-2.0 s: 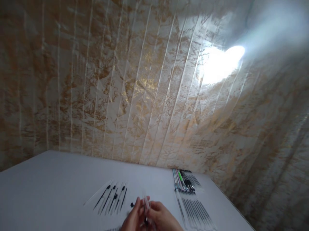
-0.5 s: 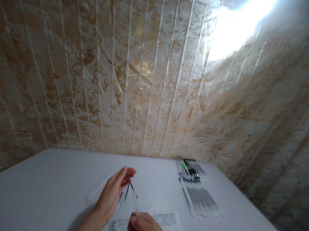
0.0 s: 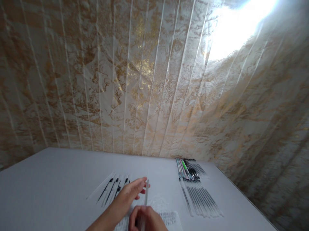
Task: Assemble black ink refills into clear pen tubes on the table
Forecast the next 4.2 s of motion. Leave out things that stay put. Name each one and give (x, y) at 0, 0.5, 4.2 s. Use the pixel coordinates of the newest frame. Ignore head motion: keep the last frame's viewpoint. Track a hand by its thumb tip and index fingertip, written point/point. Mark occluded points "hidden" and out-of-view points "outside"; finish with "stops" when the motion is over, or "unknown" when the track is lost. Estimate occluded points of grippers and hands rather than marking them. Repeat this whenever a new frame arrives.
clear pen tube: (145, 204) (157, 201) hidden
black ink refill: (146, 196) (158, 190) hidden
left hand: (143, 181)/(147, 180) (140, 201)/(149, 201) (137, 151)/(141, 153)
right hand: (140, 204)/(133, 230) (155, 191)/(146, 189) unknown

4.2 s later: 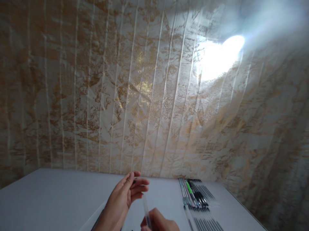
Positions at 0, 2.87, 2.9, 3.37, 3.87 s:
left hand: (136, 173)/(140, 175) (152, 185)/(155, 188) stops

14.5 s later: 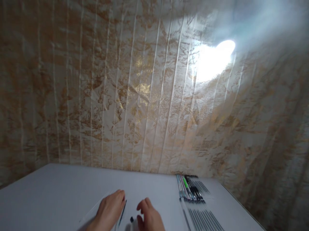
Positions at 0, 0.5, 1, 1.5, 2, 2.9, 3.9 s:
black ink refill: (123, 212) (131, 208) (148, 200) (166, 191) (151, 201) hidden hidden
small black pen cap: (132, 219) hidden hidden hidden hidden (156, 200) hidden
left hand: (124, 201)/(126, 204) (128, 214)/(130, 210) unknown
right hand: (144, 218)/(138, 210) (145, 209)/(147, 212) (150, 201)/(151, 203) (175, 183)/(171, 188) (157, 196)/(155, 194) (153, 202)/(155, 201) (153, 200)/(156, 218)

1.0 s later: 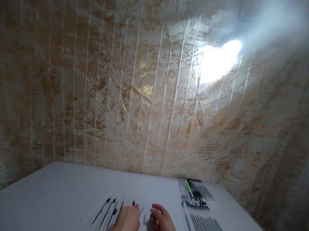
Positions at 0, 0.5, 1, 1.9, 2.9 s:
black ink refill: (149, 203) (168, 195) (152, 204) hidden hidden
right hand: (151, 205)/(152, 207) (177, 187)/(172, 192) (158, 200)/(156, 197) (154, 205)/(156, 205) (154, 204)/(157, 223)

